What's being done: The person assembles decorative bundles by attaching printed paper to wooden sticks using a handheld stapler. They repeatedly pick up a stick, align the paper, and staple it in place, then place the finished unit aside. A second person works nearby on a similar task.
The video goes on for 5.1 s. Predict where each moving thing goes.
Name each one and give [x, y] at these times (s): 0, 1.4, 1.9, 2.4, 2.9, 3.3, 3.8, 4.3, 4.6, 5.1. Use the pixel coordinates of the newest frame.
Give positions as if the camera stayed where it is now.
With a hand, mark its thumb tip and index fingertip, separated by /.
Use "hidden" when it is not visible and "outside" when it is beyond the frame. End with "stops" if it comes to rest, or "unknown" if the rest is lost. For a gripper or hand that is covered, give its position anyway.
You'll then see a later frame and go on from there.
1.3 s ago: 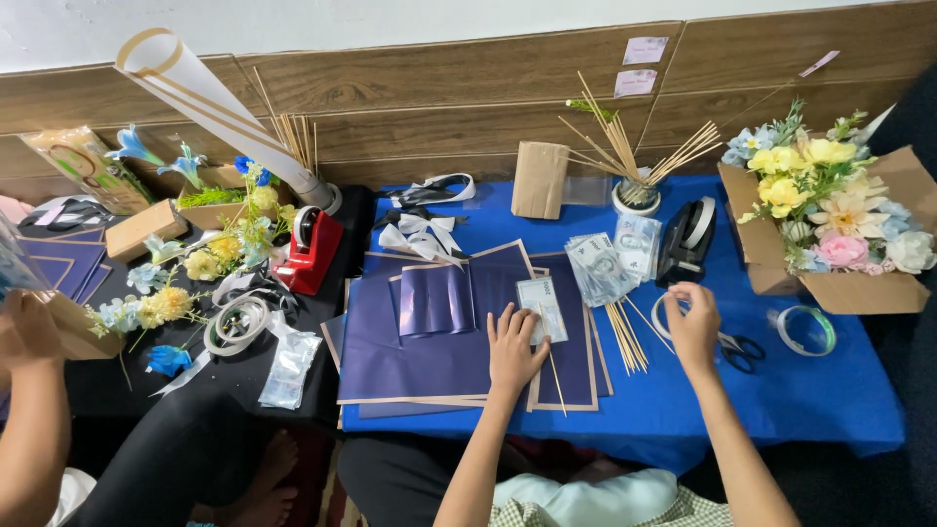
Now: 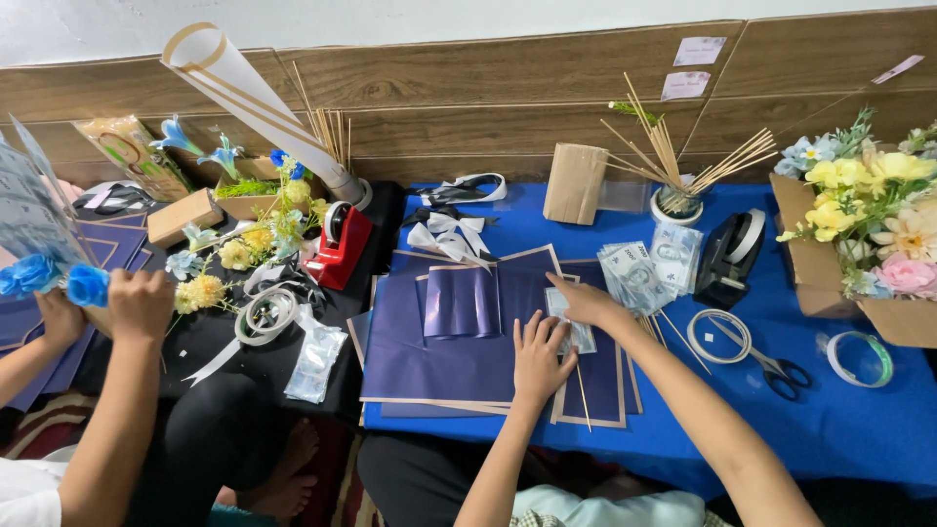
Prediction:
right hand: [569, 313]/[545, 278] [748, 285]/[751, 276] [736, 263]/[744, 269] [731, 286]/[734, 292] [699, 311]/[702, 308] [599, 335]/[582, 309] [586, 334]/[565, 297] [577, 337]/[561, 291] [582, 329]/[569, 286] [585, 341]/[583, 289]

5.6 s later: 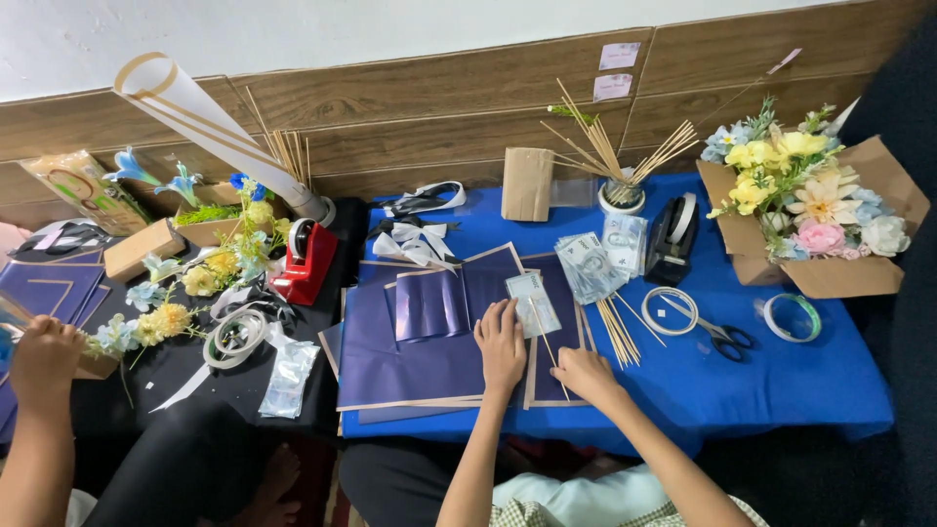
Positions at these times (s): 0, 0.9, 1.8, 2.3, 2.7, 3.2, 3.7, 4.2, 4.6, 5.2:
left hand: [517, 325]/[516, 299] [494, 325]/[495, 312] [578, 328]/[582, 323] [584, 317]/[582, 306] [531, 326]/[529, 309] [519, 339]/[518, 321] [566, 328]/[575, 324] [607, 302]/[602, 310] [599, 300]/[599, 315] [594, 302]/[595, 312]
right hand: [552, 371]/[564, 376] [633, 320]/[633, 326] [618, 306]/[624, 299] [591, 316]/[605, 314] [599, 311]/[603, 311] [603, 309]/[609, 308] [600, 301]/[606, 304] [603, 330]/[614, 301] [598, 318]/[598, 321] [627, 295]/[620, 288]

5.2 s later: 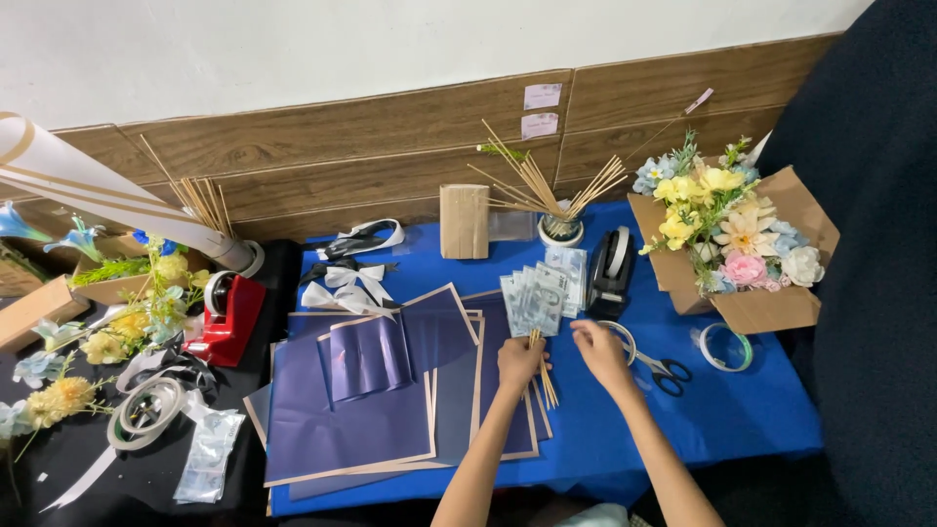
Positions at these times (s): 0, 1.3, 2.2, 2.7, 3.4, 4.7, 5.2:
bunch of banknotes on sticks: [533, 310] [513, 302] stops
black tape dispenser: [611, 272] [614, 270] [614, 245] stops
black-handled scissors: [662, 370] [662, 370] [662, 370] [662, 370] [698, 358] [701, 376] [701, 376]
left hand: [542, 341]/[545, 350] [514, 333]/[522, 347] stops
right hand: [575, 332]/[568, 324] [596, 300]/[645, 288] [604, 274]/[634, 256] [628, 307]/[636, 298] [697, 364]/[704, 365] [603, 338]/[603, 325] [547, 304]/[541, 290]

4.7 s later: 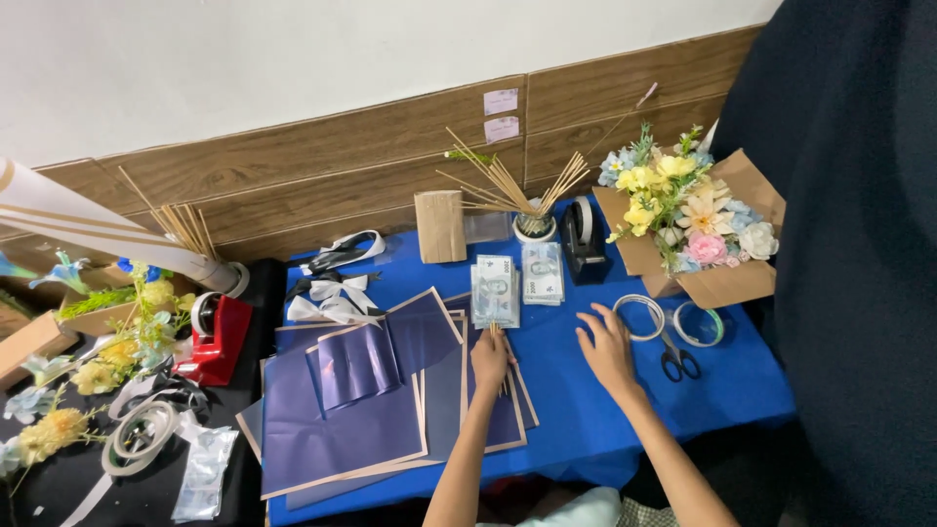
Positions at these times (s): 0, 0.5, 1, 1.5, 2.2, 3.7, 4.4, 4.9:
bunch of banknotes on sticks: [495, 300] [492, 300] [490, 300] [490, 299] [508, 280] [497, 287] stops
left hand: [498, 331]/[505, 338] [494, 331]/[503, 338] [493, 332]/[502, 339] [494, 329]/[503, 334] [515, 306]/[521, 311] [444, 364]/[448, 350] [424, 380]/[423, 366] [428, 386]/[425, 366]
right hand: [579, 327]/[578, 315] [523, 300]/[516, 287] [535, 300]/[529, 292] [528, 303]/[524, 294] [535, 330]/[528, 318] [540, 328]/[538, 318] [561, 299]/[552, 290] [574, 275]/[570, 274]

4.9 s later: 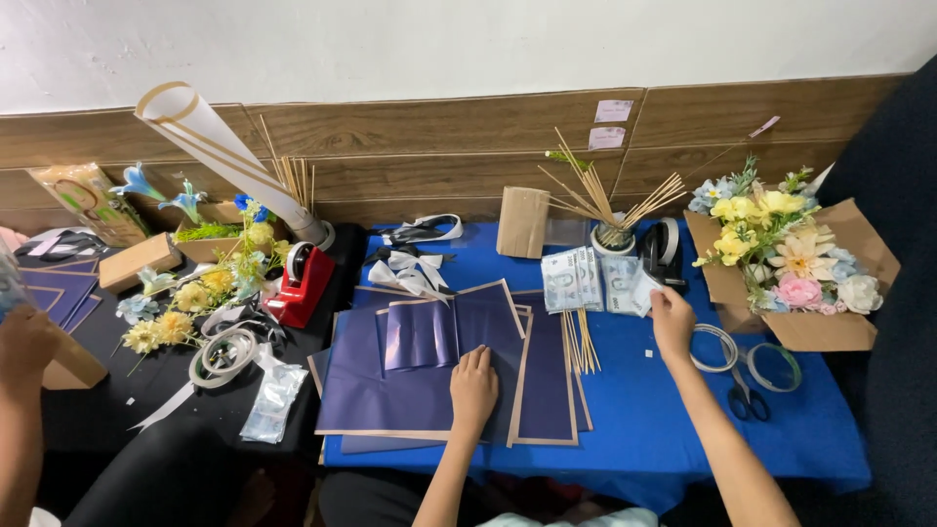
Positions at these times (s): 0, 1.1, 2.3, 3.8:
single sleeved banknote: [647, 291] [528, 364] [509, 367] [509, 340]
wooden stick: hidden hidden [591, 188] [537, 361]
left hand: [489, 370]/[489, 351] [520, 371]/[509, 337] [515, 381]/[505, 363] [513, 363]/[504, 344]
right hand: [654, 292]/[648, 291] [544, 335]/[530, 307] [593, 192]/[589, 188] [531, 369]/[528, 361]

